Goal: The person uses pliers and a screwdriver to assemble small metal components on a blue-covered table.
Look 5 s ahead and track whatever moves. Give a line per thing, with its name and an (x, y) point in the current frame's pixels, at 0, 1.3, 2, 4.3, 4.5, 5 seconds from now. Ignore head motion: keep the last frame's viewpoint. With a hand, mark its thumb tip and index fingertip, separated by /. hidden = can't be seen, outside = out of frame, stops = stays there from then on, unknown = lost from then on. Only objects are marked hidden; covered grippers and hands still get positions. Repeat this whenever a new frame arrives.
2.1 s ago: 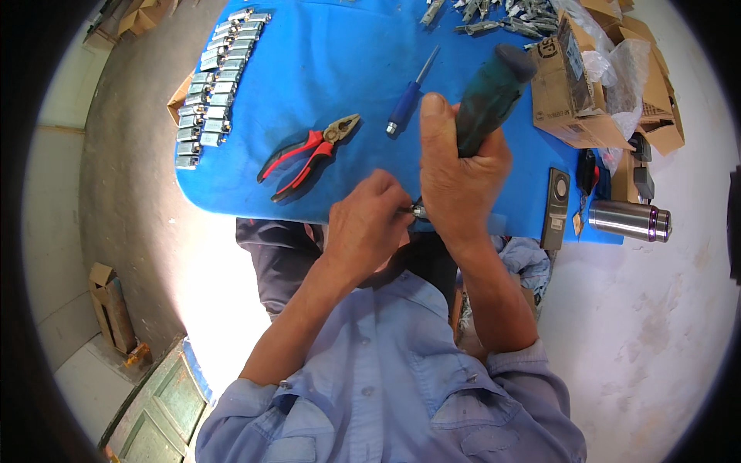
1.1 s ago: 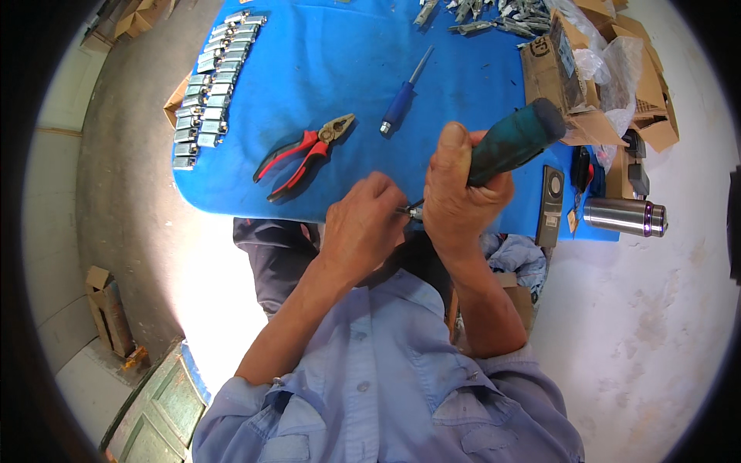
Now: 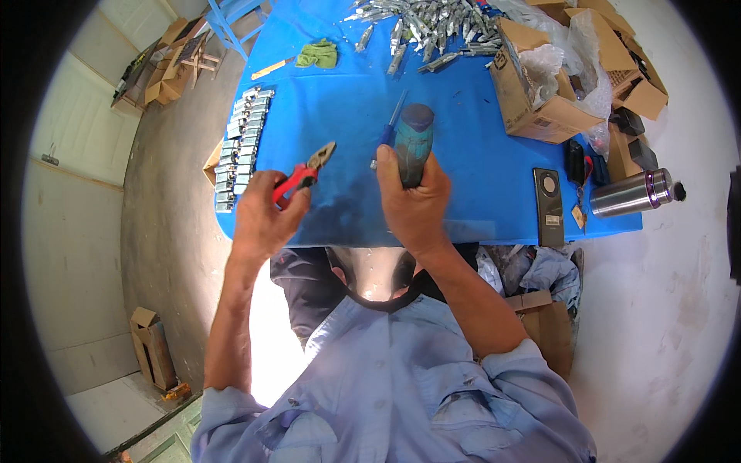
large green-handled screwdriver: (412, 153) (381, 165) (477, 144) hidden hidden hidden
red and black pliers: (304, 175) hidden (293, 196) hidden hidden (288, 203)
small silver metal latch with spring: hidden hidden hidden (366, 259) (338, 267) (233, 287)
right hand: (379, 152)/(388, 156) (377, 162)/(387, 164) (455, 124)/(451, 151) (360, 256)/(367, 251) (334, 261)/(339, 260) (226, 275)/(233, 280)

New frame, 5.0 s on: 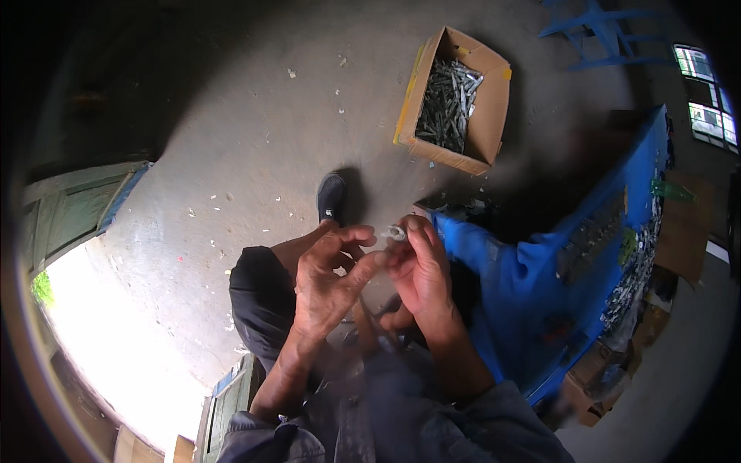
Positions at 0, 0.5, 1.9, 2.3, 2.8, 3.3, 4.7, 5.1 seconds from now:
small silver metal latch with spring: (396, 234) (437, 371) (470, 455) (470, 452) (468, 451) (464, 454) (450, 450) (454, 442)
left hand: (381, 260)/(371, 237) (406, 382)/(411, 369) outside/(455, 450) (442, 460)/(451, 449) outside/(452, 454) outside/(452, 455) (439, 461)/(444, 449) (443, 457)/(443, 444)
right hand: (415, 220)/(401, 223) (465, 363)/(438, 353) (493, 456)/(478, 447) (497, 450)/(479, 442) (498, 444)/(477, 438) (493, 447)/(476, 439) (450, 446)/(454, 442) (446, 435)/(455, 432)

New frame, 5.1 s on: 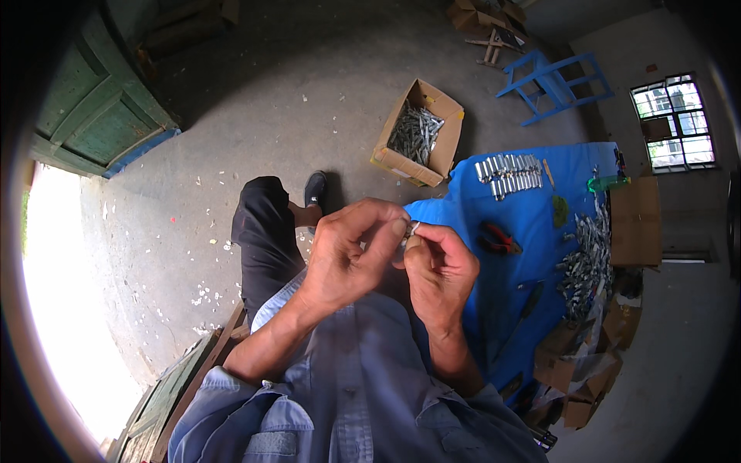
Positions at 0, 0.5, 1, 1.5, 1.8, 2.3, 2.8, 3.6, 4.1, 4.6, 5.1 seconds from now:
small silver metal latch with spring: (410, 230) (411, 234) (418, 248) (466, 286) (489, 301) (499, 303) (507, 309) (496, 299) stops
left hand: (401, 225)/(400, 225) (404, 228)/(401, 227) (401, 233)/(405, 228) (456, 284)/(459, 274) (481, 301)/(481, 290) (500, 297)/(497, 290) (504, 305)/(507, 299) (470, 281)/(465, 282) (431, 243)/(428, 245) (482, 225)/(471, 227) (491, 248)/(493, 239)
right hand: (403, 242)/(410, 227) (402, 244)/(410, 230) (404, 267)/(417, 234) (467, 297)/(471, 272) (482, 310)/(493, 289) (497, 313)/(506, 298) (513, 317)/(516, 302) (505, 299)/(501, 296) (507, 297)/(506, 296) (509, 298)/(511, 296) (514, 308)/(513, 304)

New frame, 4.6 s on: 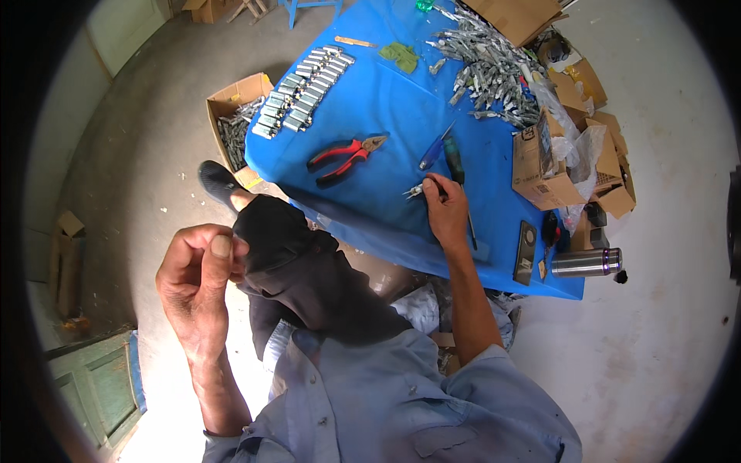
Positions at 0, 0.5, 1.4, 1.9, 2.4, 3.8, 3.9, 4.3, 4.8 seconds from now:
large green-handled screwdriver: (456, 169) (456, 169) (514, 138) (488, 127) (482, 128) (457, 117) stops
left hand: (222, 237)/(231, 238) (327, 185)/(320, 176) (409, 206)/(405, 194) stops
right hand: (427, 182)/(431, 177) (442, 187)/(439, 183) (513, 122)/(511, 126) (486, 117)/(493, 116) (477, 122)/(486, 121) (439, 128)/(446, 101) (437, 127)/(444, 101) (447, 120)/(445, 102) (443, 121)/(440, 106)

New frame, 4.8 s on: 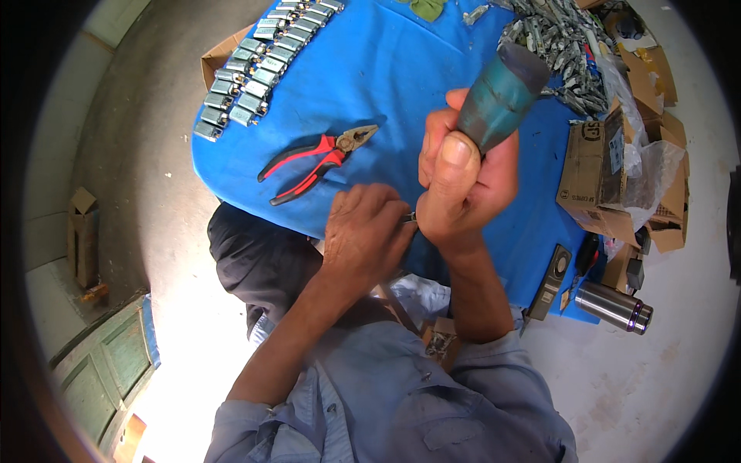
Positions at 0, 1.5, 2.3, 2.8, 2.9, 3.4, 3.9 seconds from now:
large green-handled screwdriver: (491, 113) (441, 150) (428, 139) (425, 144) (462, 146) (536, 157) (549, 146)
red and black pliers: (322, 155) (479, 133) (427, 114) outside outside (287, 163) (330, 147)
left hand: (409, 224)/(405, 212) (437, 211)/(446, 55) (310, 168)/(428, 30) unknown
right hand: (456, 138)/(461, 95) (422, 157)/(444, 121) (414, 159)/(439, 123) (417, 163)/(434, 133) (445, 166)/(453, 141) (569, 157)/(543, 136) (543, 152)/(544, 148)

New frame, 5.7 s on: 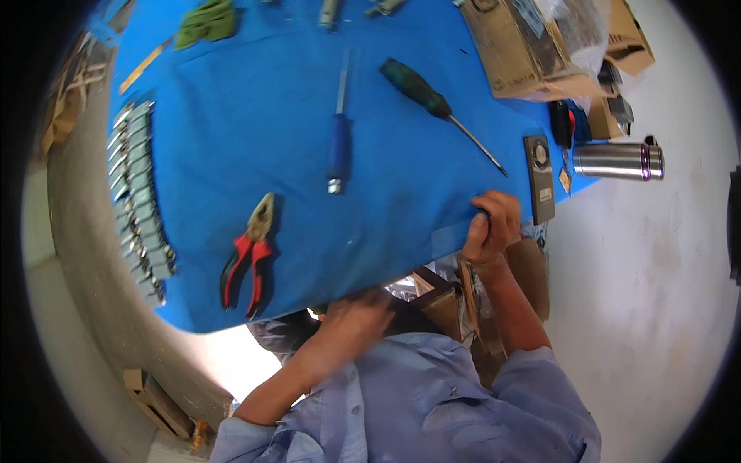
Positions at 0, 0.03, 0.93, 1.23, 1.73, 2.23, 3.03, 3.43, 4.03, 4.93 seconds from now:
small silver metal latch with spring: hidden hidden hidden hidden hidden (400, 187) hidden hidden (493, 268) (522, 258)
left hand: (392, 315)/(386, 301) (392, 314)/(388, 301) (414, 241)/(408, 239) (380, 213)/(372, 210) (393, 181)/(394, 175) (398, 189)/(400, 183) (398, 191)/(395, 189) (438, 225)/(437, 220) (494, 268)/(494, 262) (523, 264)/(520, 241)
right hand: (482, 212)/(479, 199) (481, 213)/(478, 200) (450, 284)/(452, 289) (449, 285)/(454, 289) (444, 287)/(446, 295) (442, 293)/(446, 297) (442, 292)/(447, 295) (448, 292)/(452, 293) (447, 283)/(445, 286) (452, 286)/(445, 291)

